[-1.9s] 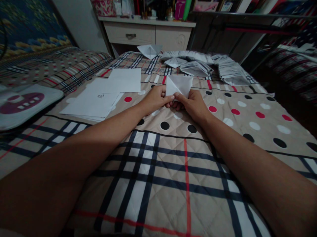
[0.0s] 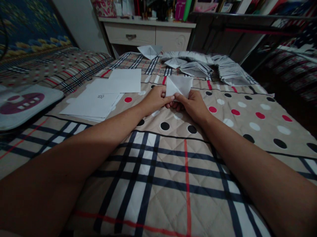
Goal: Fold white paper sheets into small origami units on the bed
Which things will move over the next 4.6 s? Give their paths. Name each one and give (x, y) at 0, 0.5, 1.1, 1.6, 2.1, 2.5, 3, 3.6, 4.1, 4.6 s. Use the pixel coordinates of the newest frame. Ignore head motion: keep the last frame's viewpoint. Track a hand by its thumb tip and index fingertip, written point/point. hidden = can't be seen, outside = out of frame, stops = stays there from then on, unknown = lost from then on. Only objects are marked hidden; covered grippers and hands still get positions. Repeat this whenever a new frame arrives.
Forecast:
folded white origami paper: (179, 87) (179, 87) (178, 88) (178, 89) (180, 85) (180, 83) (182, 86) (186, 89) (182, 84) (177, 87)
left hand: (177, 99)/(175, 98) (176, 99)/(174, 98) (175, 99)/(175, 99) (172, 99)/(173, 97) (176, 97)/(175, 96) (175, 90)/(171, 92) (175, 88)/(171, 91) (177, 100)/(177, 108) (180, 99)/(178, 104) (180, 98)/(174, 109)
right hand: (172, 93)/(176, 101) (173, 92)/(174, 103) (174, 92)/(174, 104) (175, 93)/(175, 98) (178, 93)/(178, 97) (178, 91)/(176, 102) (181, 93)/(183, 98) (192, 84)/(191, 92) (184, 89)/(187, 99) (185, 86)/(184, 102)

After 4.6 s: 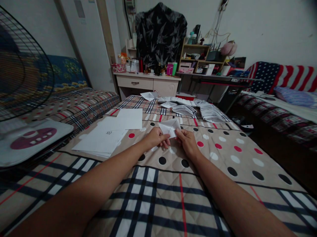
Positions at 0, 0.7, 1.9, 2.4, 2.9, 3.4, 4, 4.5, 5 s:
folded white origami paper: (170, 128) (172, 123) (167, 139) (169, 143) (168, 145) (168, 145) (168, 145) (168, 145) (167, 137)
left hand: (173, 136)/(169, 144) (171, 128)/(164, 137) (170, 140)/(169, 137) (165, 141)/(167, 140) (161, 141)/(166, 145) (162, 142)/(165, 146) (162, 142)/(166, 147) (165, 145)/(166, 147) (170, 139)/(166, 137)
right hand: (175, 129)/(176, 139) (182, 126)/(178, 127) (170, 138)/(171, 138) (174, 142)/(173, 141) (178, 144)/(171, 147) (176, 145)/(171, 147) (169, 145)/(170, 141) (168, 145)/(169, 142) (170, 138)/(173, 138)

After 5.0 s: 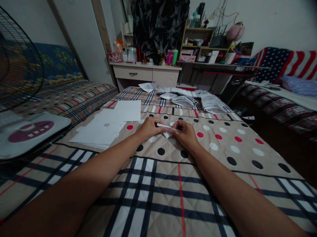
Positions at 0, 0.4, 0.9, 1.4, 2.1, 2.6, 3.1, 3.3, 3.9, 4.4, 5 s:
folded white origami paper: (166, 128) (168, 128) (167, 129) (168, 130) (168, 121) (169, 120) (170, 123) (171, 123) (172, 123) (174, 124) (172, 123)
left hand: (169, 130)/(165, 128) (168, 128)/(167, 126) (168, 127)/(167, 128) (166, 123)/(164, 128) (168, 117)/(166, 127) (164, 121)/(164, 125) (165, 125)/(165, 130) (165, 125)/(165, 131) (166, 126)/(166, 131) (168, 133)/(179, 122) (172, 132)/(167, 129)
right hand: (169, 129)/(172, 130) (170, 128)/(171, 130) (169, 128)/(170, 129) (171, 126)/(172, 129) (173, 123)/(173, 125) (168, 125)/(168, 128) (173, 121)/(167, 129) (174, 120)/(168, 130) (170, 124)/(169, 129) (173, 128)/(172, 127) (172, 122)/(174, 130)

